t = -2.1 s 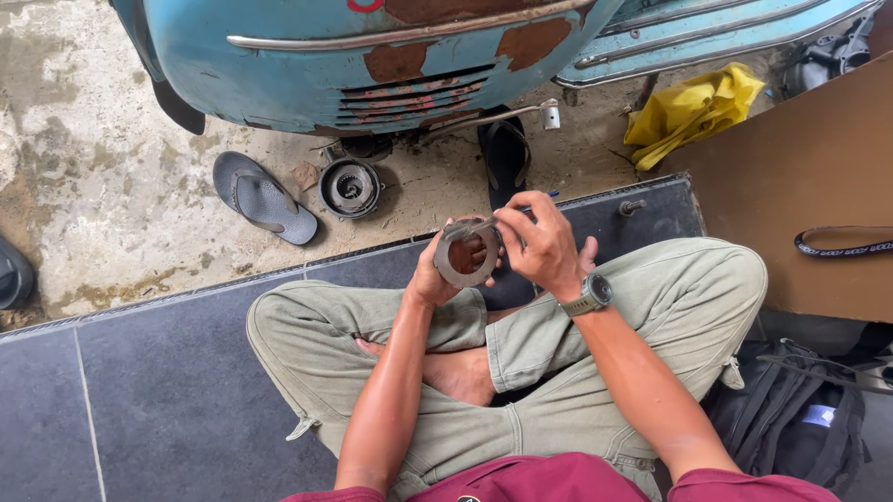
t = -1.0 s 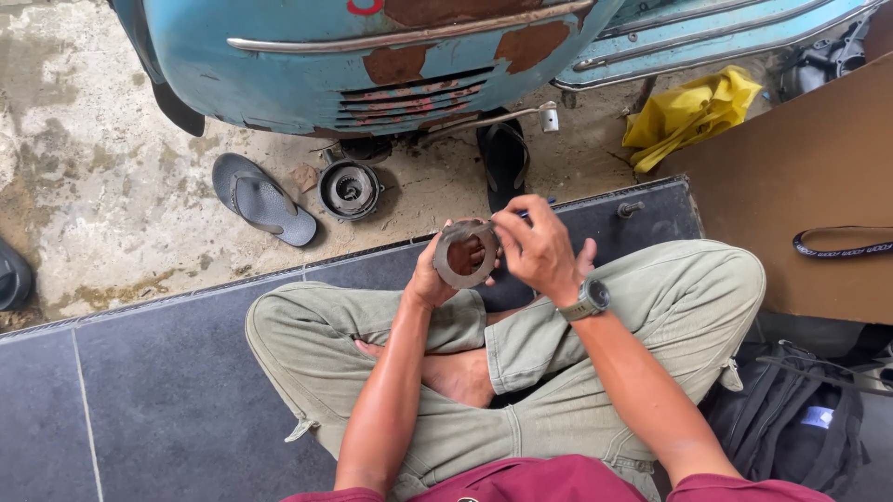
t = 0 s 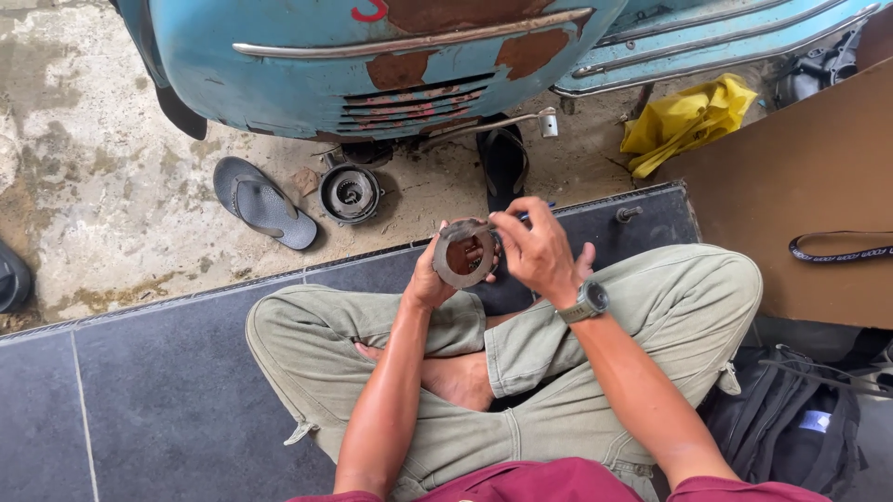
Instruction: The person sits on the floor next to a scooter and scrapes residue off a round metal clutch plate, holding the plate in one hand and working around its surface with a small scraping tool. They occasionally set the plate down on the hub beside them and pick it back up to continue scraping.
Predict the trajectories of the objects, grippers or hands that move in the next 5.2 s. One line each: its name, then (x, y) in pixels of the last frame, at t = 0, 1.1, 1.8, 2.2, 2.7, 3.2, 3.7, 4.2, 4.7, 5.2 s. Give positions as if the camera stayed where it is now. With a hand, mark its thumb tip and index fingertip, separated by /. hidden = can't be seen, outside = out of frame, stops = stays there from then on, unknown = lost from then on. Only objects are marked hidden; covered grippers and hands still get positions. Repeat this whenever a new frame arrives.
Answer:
brown-faced toothed clutch plate: (465, 252) (467, 247) (468, 247) (468, 246) (464, 245) (433, 223) (469, 225) (479, 219) (478, 240) (476, 247)
small brush-like scraping tool: (491, 224) (491, 220) (491, 219) (488, 219) (493, 218) (528, 187) (511, 206) (518, 201) (498, 223) (500, 228)
left hand: (435, 218)/(481, 224) (424, 218)/(471, 211) (428, 221)/(474, 214) (429, 219)/(472, 214) (426, 220)/(467, 207) (384, 213)/(431, 187) (435, 215)/(445, 206) (441, 213)/(453, 222) (449, 234)/(445, 230) (449, 244)/(447, 240)
right hand: (500, 226)/(493, 218) (500, 221)/(493, 215) (500, 220)/(491, 211) (496, 222)/(488, 213) (499, 222)/(492, 214) (535, 200)/(530, 190) (507, 220)/(498, 220) (506, 215)/(507, 222) (505, 238)/(507, 225) (502, 247)/(508, 251)

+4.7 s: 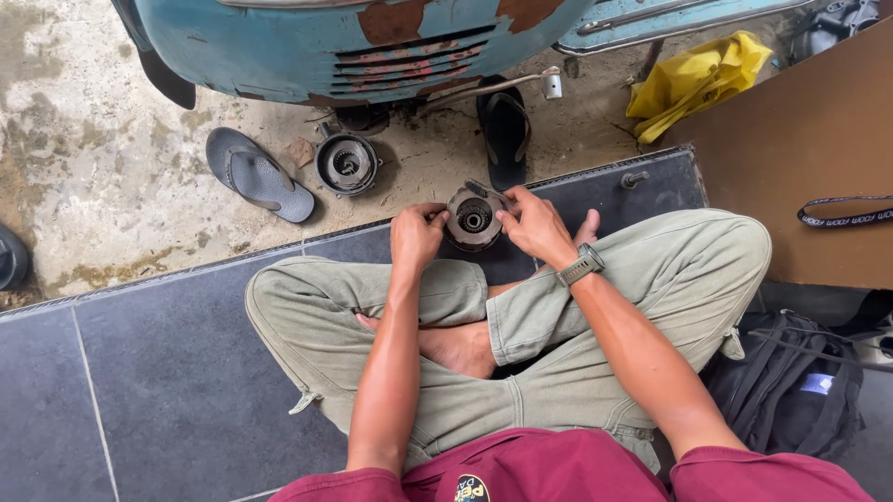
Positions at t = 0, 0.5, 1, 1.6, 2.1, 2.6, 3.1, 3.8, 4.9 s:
grey steel clutch plate: (346, 163) (346, 163) (346, 163) (346, 163) (346, 163) (346, 163) (346, 163) (350, 145) (347, 149)
small brush-like scraping tool: (495, 199) (497, 205) (497, 208) (498, 191) (493, 194) (492, 195) (492, 192) (492, 182) (487, 177)
left hand: (445, 212)/(441, 208) (445, 222)/(443, 218) (444, 219)/(441, 214) (444, 219)/(434, 208) (443, 221)/(433, 207) (447, 221)/(436, 204) (448, 224)/(433, 204) (359, 163)/(357, 169) (352, 172)/(348, 172)
right hand: (503, 215)/(504, 202) (500, 225)/(506, 229) (498, 226)/(506, 236) (497, 209)/(498, 212) (498, 210)/(496, 212) (498, 206)/(502, 208) (495, 208)/(500, 205) (492, 199)/(502, 194) (488, 191)/(494, 187)

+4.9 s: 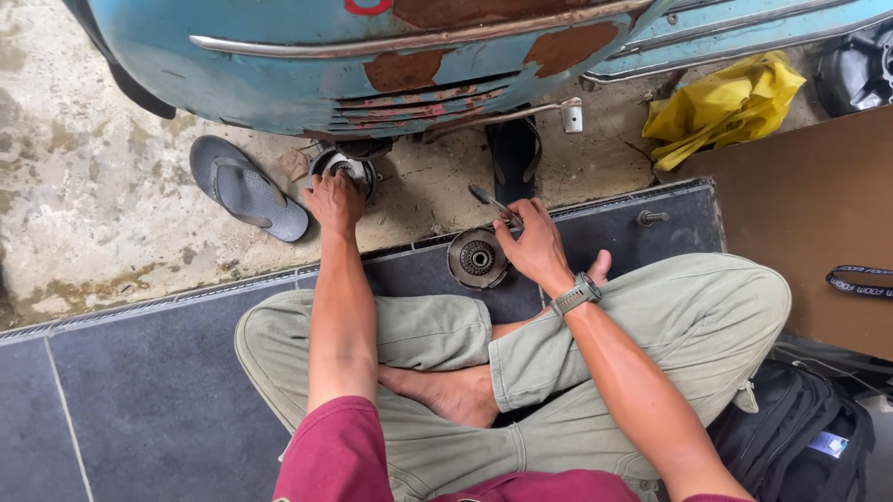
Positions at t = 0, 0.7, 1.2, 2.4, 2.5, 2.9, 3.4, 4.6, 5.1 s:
grey steel clutch plate: (345, 170) (403, 251) (495, 292) (484, 302) (489, 309) (488, 311) (487, 312) (461, 300) (464, 305)
small brush-like scraping tool: (500, 208) (501, 225) (528, 210) (527, 249) (515, 258) (514, 264) (511, 262) stops
left hand: (349, 183)/(344, 182) (375, 239)/(376, 244) (465, 263)/(474, 236) (429, 254)/(479, 237) (432, 258)/(481, 237) (435, 258)/(490, 245) (430, 258)/(485, 246) (404, 261)/(448, 222) (407, 265)/(446, 225)
right hand: (500, 224)/(506, 219) (507, 248)/(501, 225) (522, 252)/(516, 239) (548, 255)/(534, 249) (530, 265)/(522, 262) (529, 266)/(521, 270) (528, 260)/(518, 265) (536, 257)/(528, 256) (529, 261)/(522, 258)

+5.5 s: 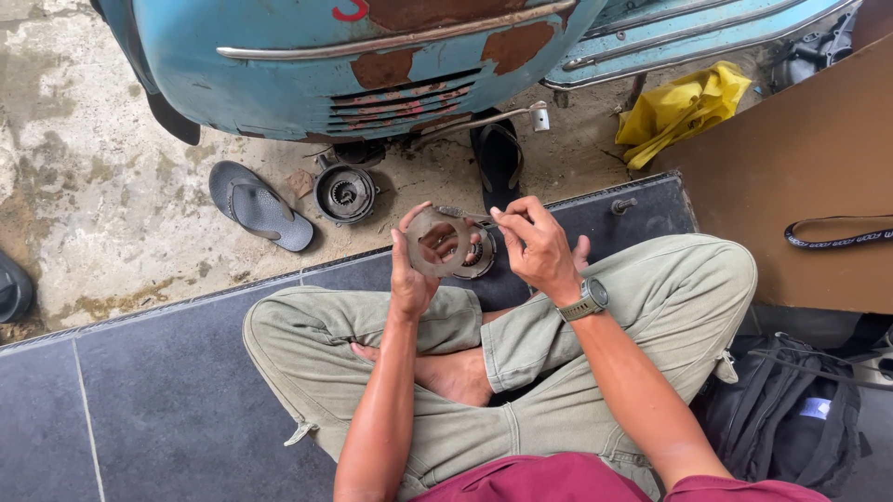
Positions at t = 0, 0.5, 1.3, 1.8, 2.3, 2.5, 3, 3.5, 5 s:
small brush-like scraping tool: (487, 219) (483, 224) (484, 225) (484, 225) (486, 229) (490, 226) (491, 226) (489, 231) (487, 244)
left hand: (390, 230)/(427, 200) (396, 229)/(432, 201) (387, 228)/(421, 202) (382, 228)/(418, 199) (373, 226)/(408, 197) (389, 226)/(426, 202) (395, 225)/(432, 202) (377, 223)/(414, 199) (378, 223)/(414, 203)
right hand: (500, 223)/(492, 219) (494, 225)/(486, 220) (494, 227)/(487, 223) (499, 230)/(492, 228) (499, 236)/(495, 234) (498, 231)/(495, 229) (495, 230)/(499, 231) (489, 236)/(501, 239) (490, 245)/(500, 245)

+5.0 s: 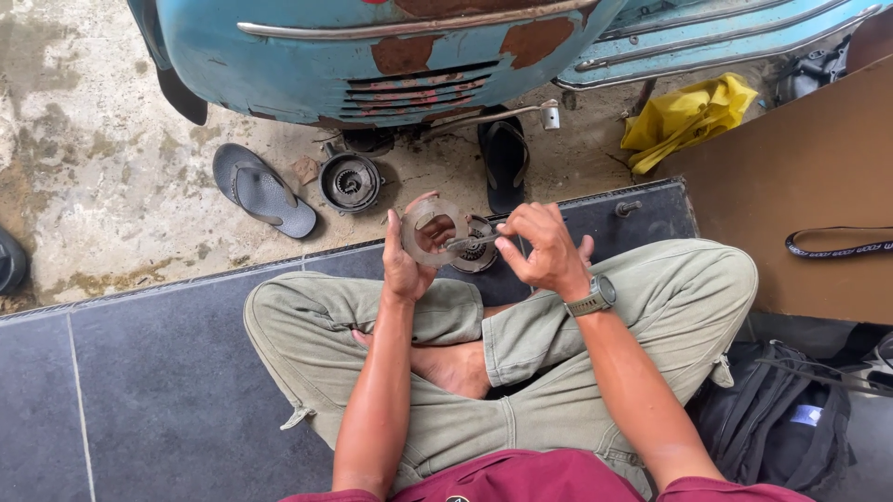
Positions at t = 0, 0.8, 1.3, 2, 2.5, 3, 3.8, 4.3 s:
left hand: (382, 211)/(419, 193) (388, 212)/(427, 193) (388, 211)/(426, 194) (389, 212)/(428, 188) (388, 213)/(420, 180) (386, 218)/(415, 180) (378, 225)/(397, 185) (384, 224)/(411, 183)

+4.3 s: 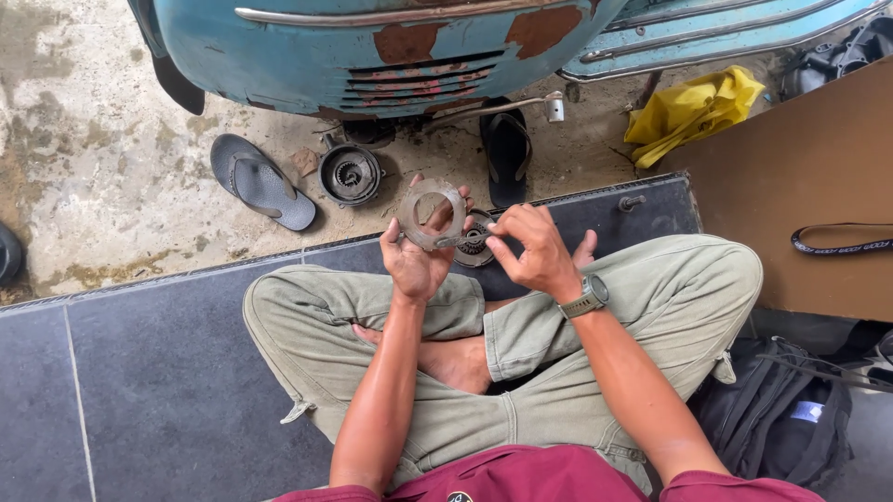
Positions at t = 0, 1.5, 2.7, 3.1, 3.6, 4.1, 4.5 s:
small brush-like scraping tool: (483, 236) (478, 244) (475, 245) (475, 244) (505, 218) (502, 230) (501, 232)
right hand: (486, 240)/(494, 237) (478, 247)/(484, 244) (476, 249)/(482, 246) (475, 249)/(481, 247) (510, 219)/(511, 218) (504, 233)/(512, 229) (502, 235)/(510, 233)

